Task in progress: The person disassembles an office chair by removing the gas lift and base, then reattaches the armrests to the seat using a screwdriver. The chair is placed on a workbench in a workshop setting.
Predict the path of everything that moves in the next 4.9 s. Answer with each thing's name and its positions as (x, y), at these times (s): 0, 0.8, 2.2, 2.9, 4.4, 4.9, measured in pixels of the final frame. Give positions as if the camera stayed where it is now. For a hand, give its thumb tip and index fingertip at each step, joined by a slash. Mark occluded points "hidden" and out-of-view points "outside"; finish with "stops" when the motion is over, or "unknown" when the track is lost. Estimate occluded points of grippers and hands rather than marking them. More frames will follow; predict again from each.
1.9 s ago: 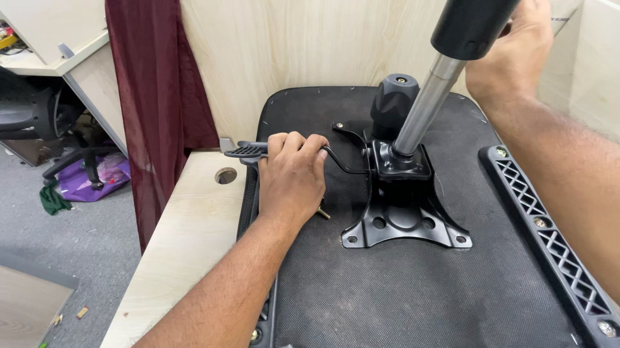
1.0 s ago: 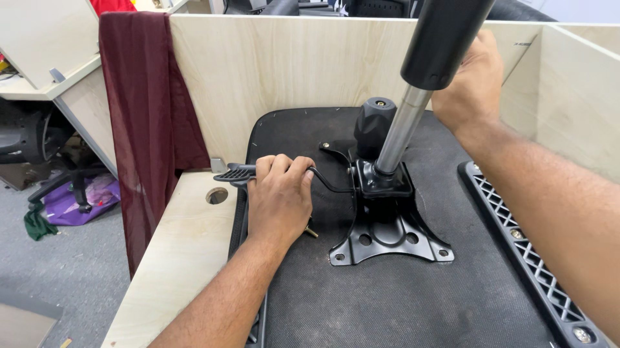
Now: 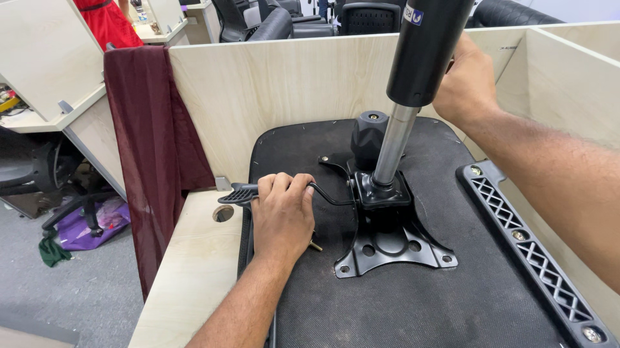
right hand: (419, 71)/(428, 53) (418, 64)/(422, 54) (421, 71)/(427, 60) (419, 61)/(420, 53) (415, 89)/(420, 91) (396, 144)/(398, 143)

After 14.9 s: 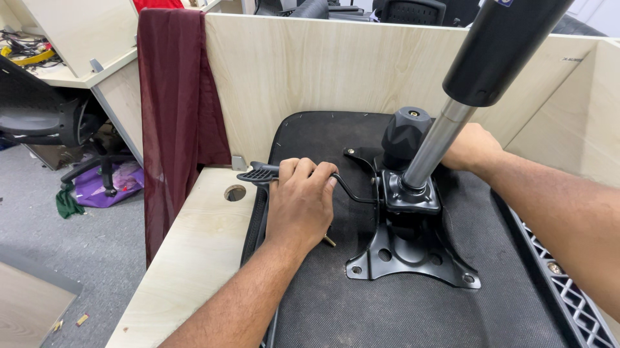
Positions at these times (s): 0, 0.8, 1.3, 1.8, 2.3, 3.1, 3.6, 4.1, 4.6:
right hand: (429, 148)/(431, 146) (428, 146)/(429, 146) (426, 146)/(427, 150) (427, 149)/(429, 151) (432, 140)/(435, 142) (433, 143)/(437, 147) (429, 147)/(432, 148) (430, 151)/(431, 148) (450, 151)/(452, 150)

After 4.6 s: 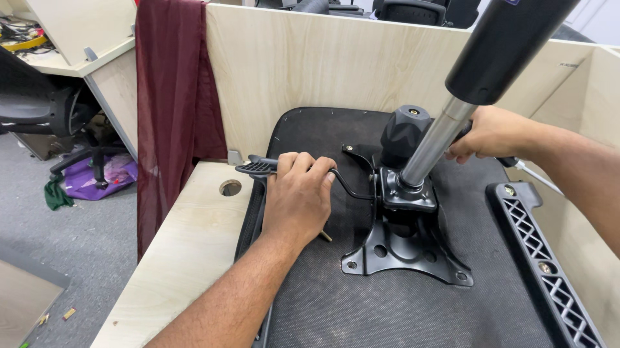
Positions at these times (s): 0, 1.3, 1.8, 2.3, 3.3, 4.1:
black-handled screwdriver: (504, 157) (430, 161) (349, 69) (352, 80) (352, 83) (362, 84)
left hand: (332, 176)/(333, 168) (426, 196)/(419, 155) (364, 70)/(354, 42) (360, 87)/(354, 62) (374, 93)/(359, 82) (367, 100)/(360, 87)
right hand: (447, 149)/(449, 149) (518, 71)/(454, 90) (469, 146)/(468, 128) (427, 179)/(439, 149) (422, 178)/(433, 148) (420, 177)/(430, 150)

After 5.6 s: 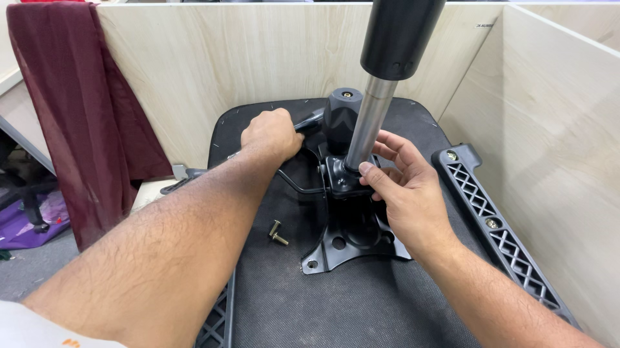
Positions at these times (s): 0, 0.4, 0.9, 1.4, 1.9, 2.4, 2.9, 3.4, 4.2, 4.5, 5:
right hand: (363, 168)/(371, 136) (362, 169)/(369, 136) (363, 169)/(371, 136) (363, 167)/(370, 135) (362, 170)/(370, 135) (361, 170)/(370, 136) (489, 229)/(496, 202) (375, 231)/(388, 185) (358, 225)/(377, 169) stops

